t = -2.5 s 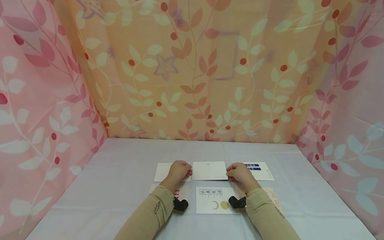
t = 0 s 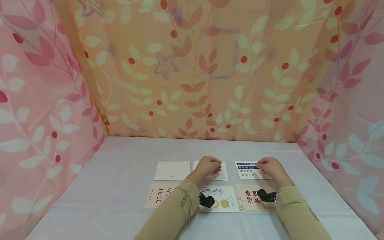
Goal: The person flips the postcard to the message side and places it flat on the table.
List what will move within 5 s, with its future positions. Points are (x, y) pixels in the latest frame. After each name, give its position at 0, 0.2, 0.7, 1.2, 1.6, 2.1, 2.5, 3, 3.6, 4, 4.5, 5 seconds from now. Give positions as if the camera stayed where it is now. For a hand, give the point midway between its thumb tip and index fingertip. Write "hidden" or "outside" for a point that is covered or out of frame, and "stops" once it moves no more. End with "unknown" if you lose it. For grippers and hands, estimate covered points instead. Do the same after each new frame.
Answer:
left hand: (220, 165) (225, 166) (233, 168) (239, 171) (240, 173) (240, 171) (238, 169) (237, 167) (235, 167) (236, 167) (234, 169) (231, 167)
right hand: (258, 167) (262, 167) (270, 168) (272, 170) (271, 170) (270, 171) (269, 173) (268, 174) (268, 174) (267, 172) stops

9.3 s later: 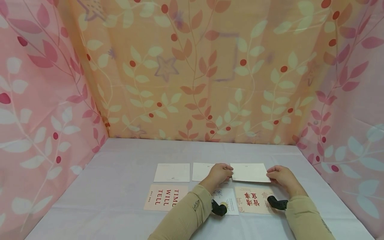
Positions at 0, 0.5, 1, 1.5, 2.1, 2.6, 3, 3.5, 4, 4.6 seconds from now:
left hand: (233, 172) (233, 172) (232, 171) (232, 171) (232, 172) (232, 172) (232, 175) (234, 180) (236, 187) (237, 189)
right hand: (268, 175) (266, 177) (266, 178) (266, 177) (267, 178) (266, 176) (264, 177) (266, 182) (271, 188) (276, 192)

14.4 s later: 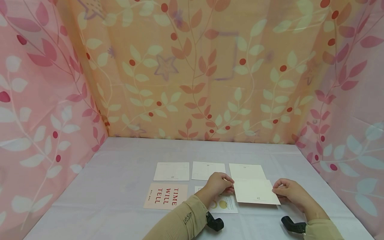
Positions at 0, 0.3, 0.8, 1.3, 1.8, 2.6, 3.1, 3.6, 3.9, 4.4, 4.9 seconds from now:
left hand: (233, 185) (233, 184) (233, 185) (233, 186) (233, 186) (230, 184) (225, 184) (216, 182) (210, 181) (199, 179) (191, 183)
right hand: (273, 192) (274, 193) (275, 194) (275, 196) (274, 196) (270, 190) (256, 183) (244, 182) (239, 184) (233, 184) (233, 187)

